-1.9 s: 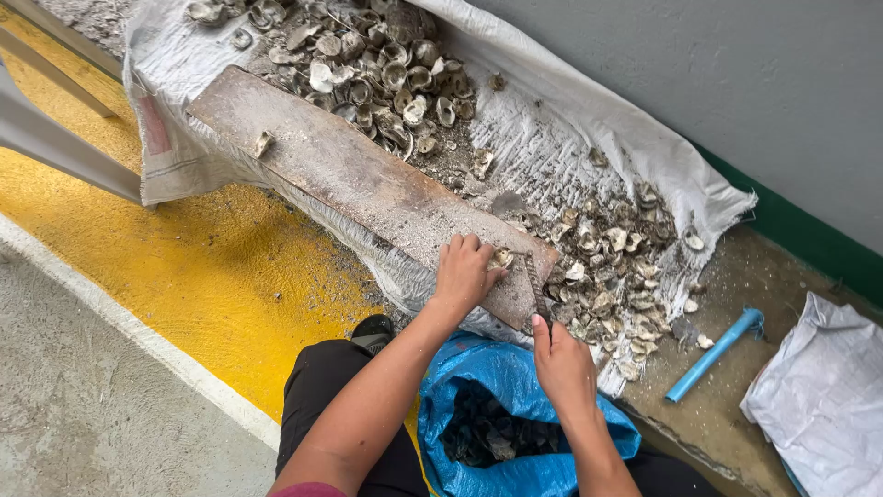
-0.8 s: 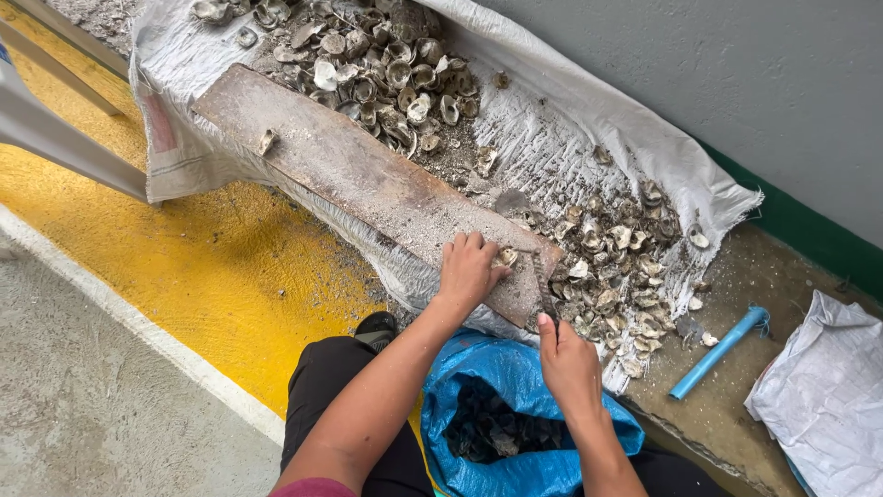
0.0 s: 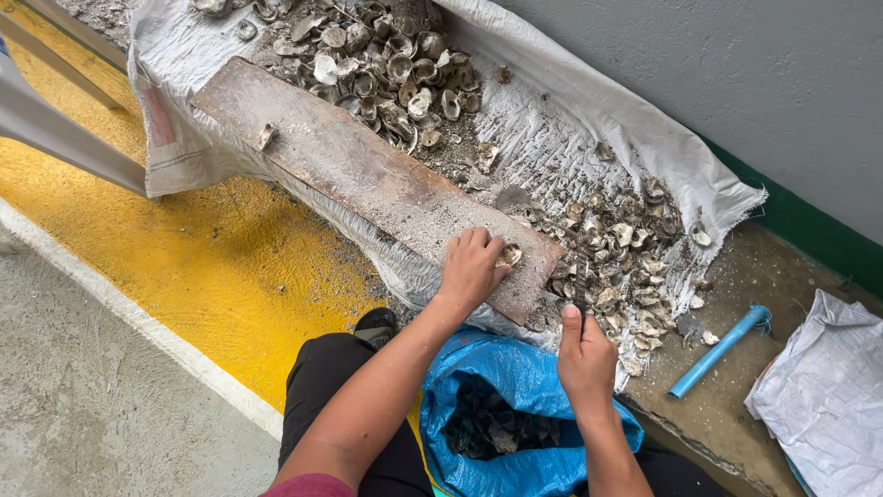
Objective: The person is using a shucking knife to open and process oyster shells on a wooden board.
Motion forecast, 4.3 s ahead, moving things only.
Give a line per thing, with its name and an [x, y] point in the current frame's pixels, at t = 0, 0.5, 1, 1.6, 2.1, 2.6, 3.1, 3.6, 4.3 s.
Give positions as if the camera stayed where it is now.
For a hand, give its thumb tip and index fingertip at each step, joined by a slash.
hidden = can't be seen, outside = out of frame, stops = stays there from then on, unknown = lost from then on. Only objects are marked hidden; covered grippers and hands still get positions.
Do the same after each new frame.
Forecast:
metal shucking pick with dark handle: [575, 293] [544, 298] [562, 292] [571, 294] [577, 296] [586, 293] [619, 296] [573, 303] [558, 309]
brownish oyster shell: [509, 255] [505, 251] [507, 251] [510, 251] [505, 245] [498, 228] [539, 445] hidden hidden
left hand: [509, 273]/[499, 249] [509, 267]/[497, 247] [509, 268]/[497, 244] [511, 268]/[500, 245] [514, 259]/[500, 240] [483, 227]/[503, 227] [536, 452]/[543, 422] [504, 262]/[493, 246] [508, 281]/[496, 253]
right hand: [569, 309]/[565, 340] [540, 316]/[546, 346] [554, 310]/[552, 339] [563, 309]/[554, 343] [569, 309]/[558, 342] [578, 308]/[565, 340] [610, 311]/[594, 341] [566, 313]/[558, 345] [550, 320]/[558, 355]

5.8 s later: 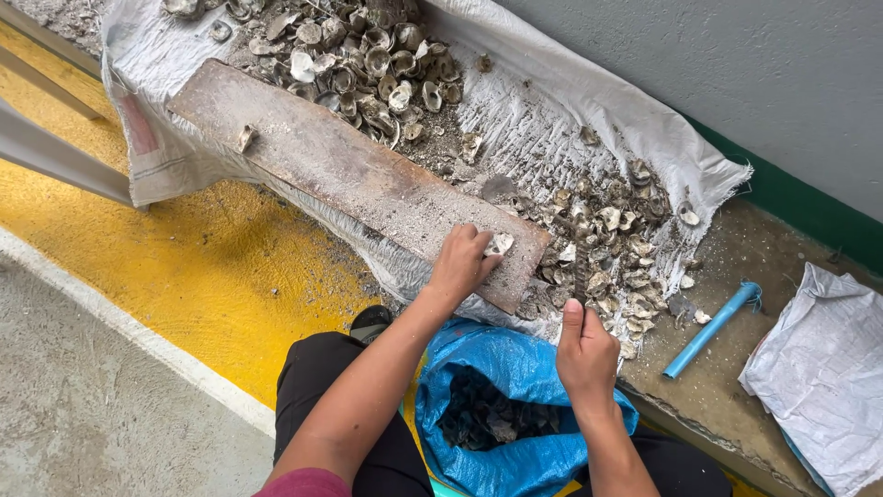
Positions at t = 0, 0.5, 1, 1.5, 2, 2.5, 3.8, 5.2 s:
metal shucking pick with dark handle: [581, 282] [559, 287] [547, 291] [534, 294] [536, 293] [575, 280] [633, 289] [605, 303]
oyster shell with white interior: [498, 244] [499, 244] [500, 244] [502, 248] [502, 245] [497, 233] [538, 446] hidden
left hand: [501, 258]/[491, 238] [501, 259]/[489, 239] [500, 260]/[489, 240] [499, 259]/[489, 235] [499, 259]/[489, 236] [500, 246]/[491, 226] [527, 442]/[538, 429] [385, 114]/[344, 77]
right hand: [572, 303]/[564, 332] [554, 301]/[551, 331] [542, 303]/[548, 338] [533, 311]/[538, 336] [533, 310]/[540, 334] [568, 300]/[560, 336] [627, 306]/[608, 336] [599, 315]/[586, 344]

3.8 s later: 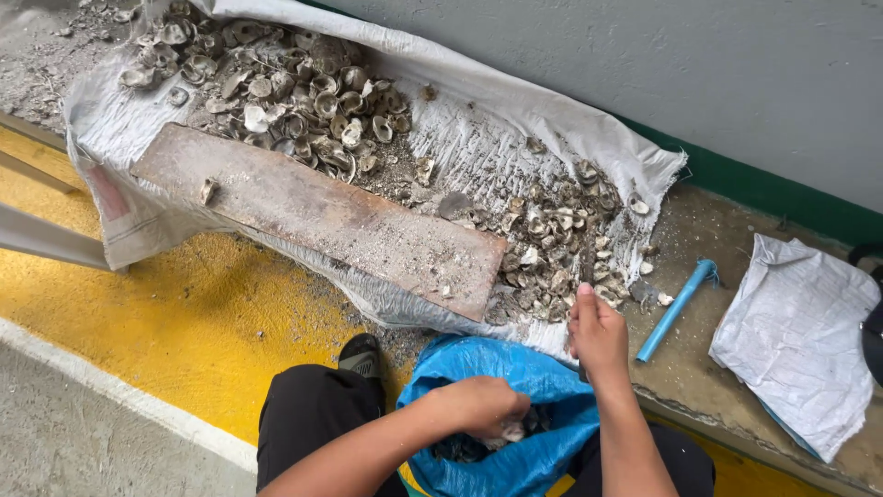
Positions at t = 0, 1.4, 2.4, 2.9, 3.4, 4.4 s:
metal shucking pick with dark handle: [588, 272] [572, 290] [561, 280] stops
handful of oyster shells: hidden [301, 114] [312, 112] [312, 113] [417, 114] [456, 162]
left hand: [510, 432]/[520, 418] [346, 141]/[304, 112] [349, 145]/[313, 113] [332, 122]/[306, 111] [416, 128]/[404, 113] [477, 238]/[454, 203]
right hand: [583, 289]/[572, 320] [567, 302]/[559, 332] [554, 294]/[549, 324] [555, 290]/[550, 320] [553, 287]/[548, 318] [554, 282]/[549, 315]

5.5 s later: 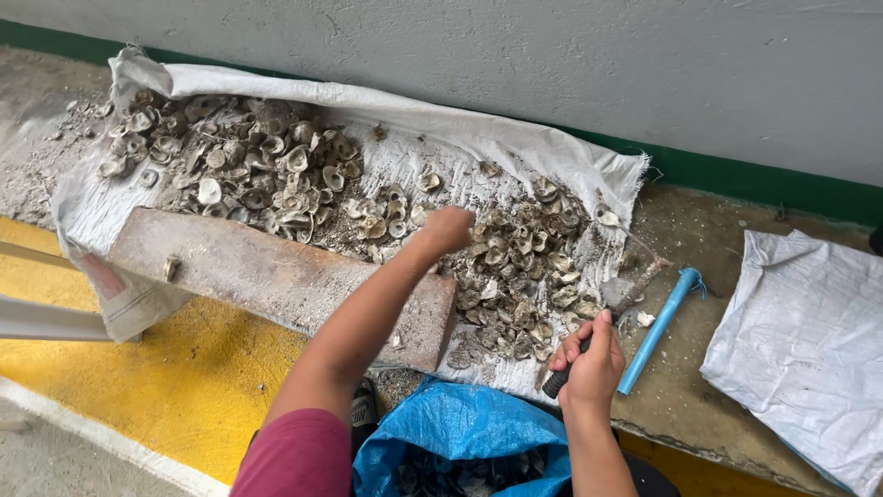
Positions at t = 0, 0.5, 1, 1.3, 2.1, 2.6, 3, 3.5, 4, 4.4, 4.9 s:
metal shucking pick with dark handle: [607, 320] [563, 296] [560, 300] [564, 301] [538, 308] [519, 313] [505, 322] [492, 324] [492, 327] [492, 336] [493, 348]
rough gray oyster shell: hidden hidden hidden [405, 225] [417, 305] [431, 297] [439, 291] [436, 283] [433, 283] [436, 287] [441, 285]
left hand: [460, 231]/[461, 233] [420, 247]/[410, 240] [413, 227]/[412, 221] [406, 232]/[407, 233] [427, 328]/[391, 303] [422, 303]/[396, 262] [441, 314]/[425, 272] [445, 305]/[420, 278] [432, 310]/[420, 266] [439, 319]/[419, 281] [449, 310]/[429, 268]
right hand: [609, 314]/[586, 336] [553, 304]/[540, 330] [550, 307]/[538, 334] [553, 308]/[541, 335] [529, 316]/[524, 345] [507, 323]/[512, 356] [494, 331]/[504, 363] [485, 338]/[496, 366] [486, 340]/[505, 376] [488, 349]/[505, 380] [487, 365]/[501, 391]

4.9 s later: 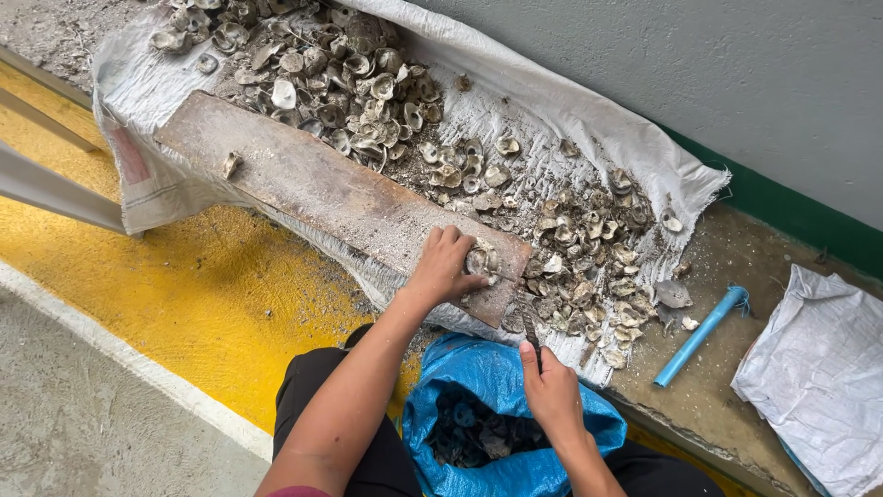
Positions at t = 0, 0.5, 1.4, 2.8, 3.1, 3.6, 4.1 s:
metal shucking pick with dark handle: [530, 329] [538, 322] [559, 308] [531, 309] stops
left hand: [486, 285]/[472, 241] [496, 285]/[466, 246] [467, 237]/[456, 264] [480, 241]/[470, 256] stops
right hand: [524, 344]/[529, 370] [536, 336]/[536, 366] [558, 321]/[545, 352] [528, 323]/[536, 353] [524, 323]/[533, 353] [525, 329]/[533, 356] [521, 324]/[531, 349]

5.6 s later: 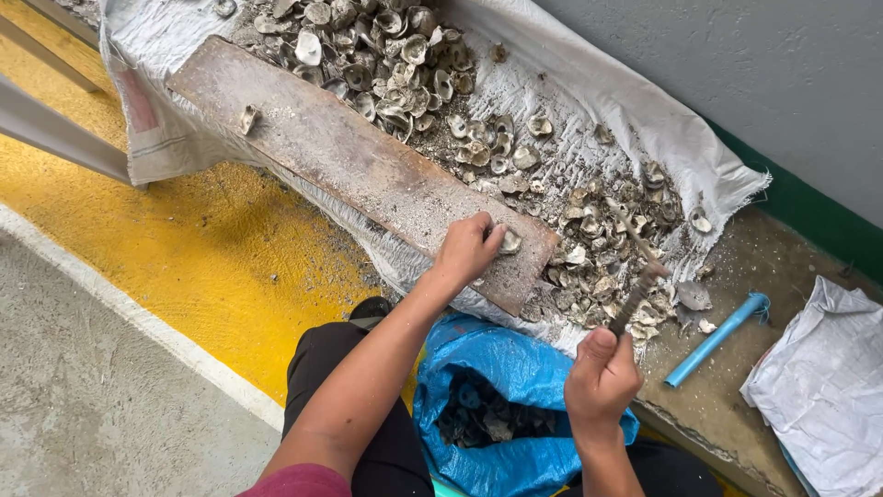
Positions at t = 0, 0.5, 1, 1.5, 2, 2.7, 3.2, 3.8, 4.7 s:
metal shucking pick with dark handle: [628, 309] [571, 316] [561, 311] [553, 308] [548, 296] [577, 301] [593, 301] [612, 306] [543, 299]
right hand: [603, 331]/[584, 345] [557, 333]/[548, 333] [556, 335]/[545, 357] [555, 329]/[539, 356] [551, 315]/[541, 354] [570, 323]/[551, 355] [586, 329]/[562, 357] [600, 334]/[572, 350] [540, 319]/[541, 357]

